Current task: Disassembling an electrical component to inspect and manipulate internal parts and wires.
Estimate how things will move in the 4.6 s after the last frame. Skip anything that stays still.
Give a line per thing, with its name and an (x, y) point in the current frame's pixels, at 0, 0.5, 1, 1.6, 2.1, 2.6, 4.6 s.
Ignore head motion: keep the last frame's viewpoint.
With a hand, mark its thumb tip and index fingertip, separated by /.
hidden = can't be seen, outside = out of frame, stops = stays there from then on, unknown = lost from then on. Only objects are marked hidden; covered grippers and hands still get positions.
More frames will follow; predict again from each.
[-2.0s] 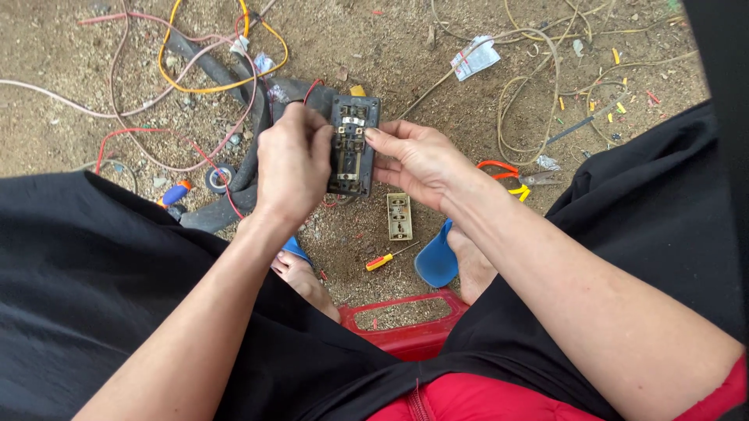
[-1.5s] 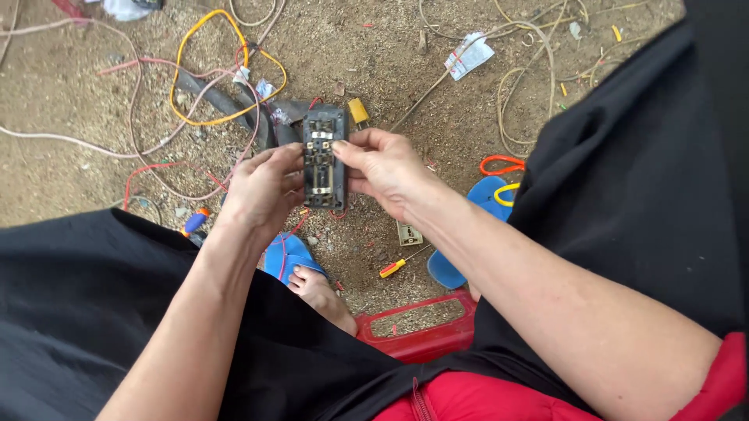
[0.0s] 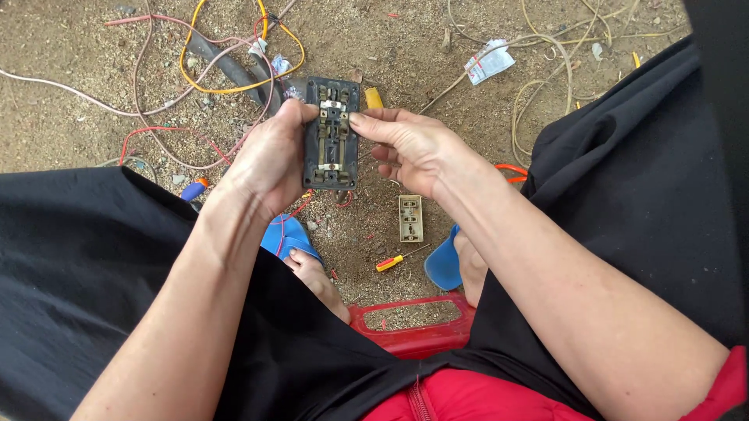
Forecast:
black electrical socket base with metal contacts: (331, 133) (332, 135) (337, 139) (335, 140) (333, 139) (330, 141) (280, 166)
left hand: (323, 111)/(337, 112) (330, 105)/(339, 106) (331, 115)/(346, 118) (335, 99)/(344, 119) (336, 100)/(349, 118) (340, 103)/(349, 122) (280, 128)/(297, 139)
right hand: (349, 117)/(364, 117) (356, 116)/(357, 116) (358, 121)/(359, 123) (354, 126)/(356, 123) (353, 124)/(357, 121) (347, 132)/(353, 128) (545, 68)/(545, 63)

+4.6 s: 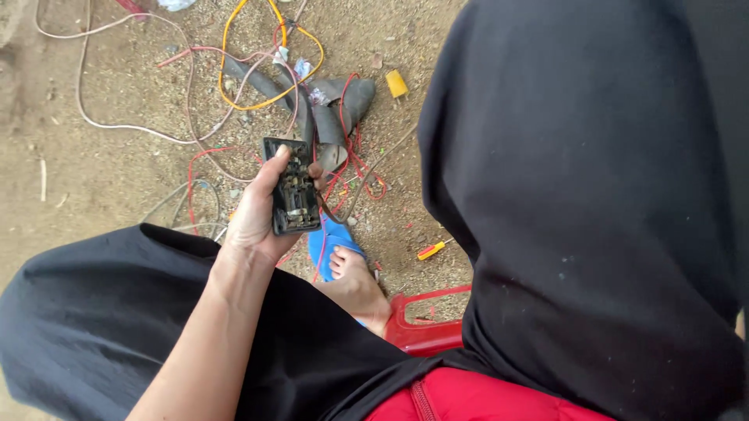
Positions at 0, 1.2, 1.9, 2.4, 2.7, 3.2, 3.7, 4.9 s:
black electrical socket base with metal contacts: (293, 186) (265, 189) (295, 180) (308, 180) (316, 178) (318, 176) (310, 166) (251, 182)
left hand: (284, 152)/(305, 156) (250, 157)/(268, 156) (287, 148)/(298, 157) (305, 151)/(316, 161) (316, 151)/(331, 163) (323, 149)/(335, 163) (312, 137)/(326, 152) (219, 149)/(259, 141)
right hand: (571, 19)/(571, 12) (532, 44)/(519, 32) (467, 221)/(450, 206) (453, 205)/(445, 197) (445, 198)/(442, 197) (444, 194)/(448, 194) (437, 172)/(442, 172) (254, 170)/(255, 160)

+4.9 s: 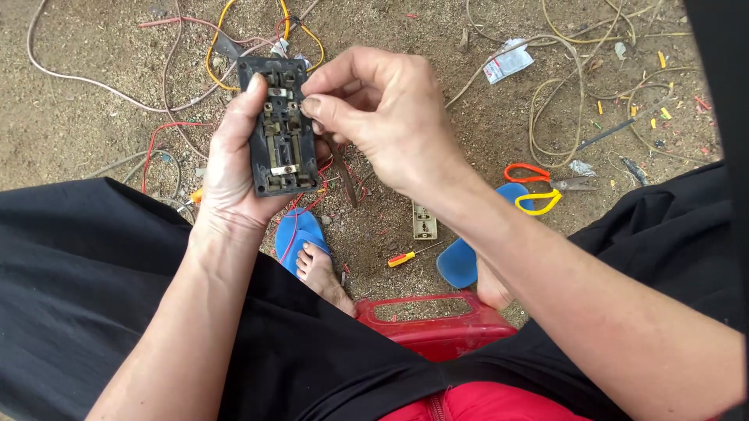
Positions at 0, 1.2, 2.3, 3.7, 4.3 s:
black electrical socket base with metal contacts: (280, 126) (306, 130) (322, 146) (335, 161) (330, 156)
left hand: (260, 82)/(297, 88) (301, 87)/(320, 93) (330, 106)/(350, 106) (334, 122)/(355, 126) (330, 115)/(354, 119)
right hand: (302, 105)/(309, 94) (329, 115)/(329, 108) (337, 129)/(353, 134) (339, 124)/(361, 136) (335, 112)/(356, 124)

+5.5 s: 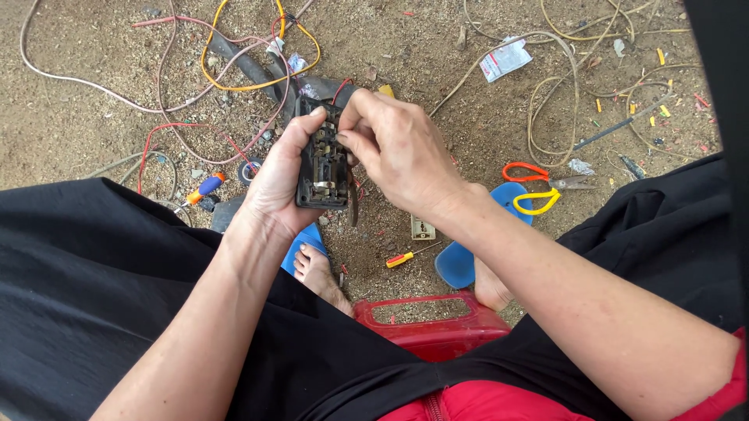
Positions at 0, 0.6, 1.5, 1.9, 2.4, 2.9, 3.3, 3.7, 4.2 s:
black electrical socket base with metal contacts: (323, 156) (323, 155) (331, 161) stops
left hand: (320, 116)/(346, 118) (322, 116)/(347, 119) (339, 119)/(356, 130) (344, 122)/(351, 135) (348, 121)/(356, 135) (343, 124)/(355, 133) stops
right hand: (349, 131)/(343, 130) (347, 129)/(340, 128) (353, 133)/(351, 136) (359, 132)/(357, 140) (363, 133)/(359, 140) (355, 138)/(352, 139) (359, 140)/(353, 140) (359, 137)/(358, 143) (358, 141)/(352, 142)

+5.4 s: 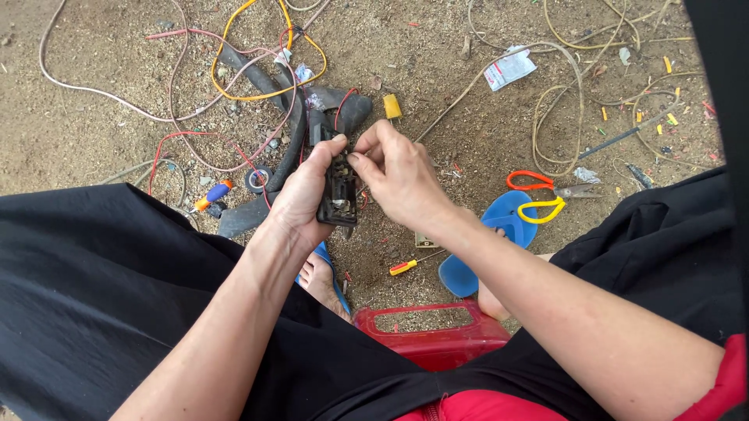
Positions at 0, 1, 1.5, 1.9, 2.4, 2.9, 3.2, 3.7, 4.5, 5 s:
black electrical socket base with metal contacts: (338, 177) (342, 179) (348, 183) (343, 180) (345, 189) (343, 187) (342, 187) (349, 194) stops
left hand: (348, 137)/(358, 146) (348, 141)/(358, 149) (358, 142)/(361, 157) (353, 141)/(357, 157) (354, 151)/(358, 166) (355, 148)/(360, 165) (354, 148)/(356, 163) (371, 154)/(366, 175) (359, 155)/(353, 166) (357, 152)/(360, 168)
right hand: (361, 153)/(357, 151) (367, 158)/(361, 155) (377, 158)/(368, 161) (369, 159)/(362, 152) (368, 167)/(365, 168) (363, 169)/(361, 170) (366, 166)/(361, 163) (363, 176)/(366, 187) (367, 178)/(368, 181) (369, 177)/(366, 180)

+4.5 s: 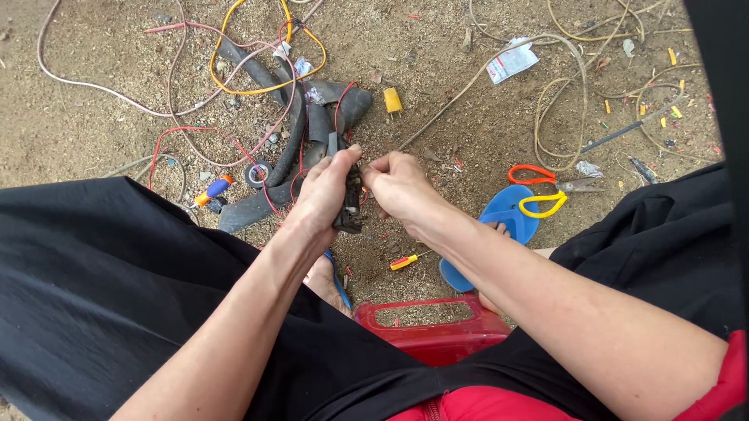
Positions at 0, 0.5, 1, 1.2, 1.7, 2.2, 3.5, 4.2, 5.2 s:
black electrical socket base with metal contacts: (349, 186) (347, 184) (352, 186) (355, 187) (325, 160) (312, 150) (332, 176) (334, 186) (332, 184)
left hand: (358, 149)/(351, 160) (355, 145)/(358, 161) (365, 152)/(363, 172) (365, 153)/(363, 173) (319, 113)/(337, 123) (306, 102)/(333, 110) (350, 140)/(359, 142) (350, 146)/(357, 163) (322, 139)/(350, 156)
right hand: (365, 171)/(367, 174) (367, 171)/(365, 174) (372, 179)/(365, 182) (371, 181)/(371, 184) (368, 138)/(358, 145) (341, 133)/(337, 127) (365, 164)/(354, 172) (363, 164)/(356, 176) (390, 175)/(386, 177)

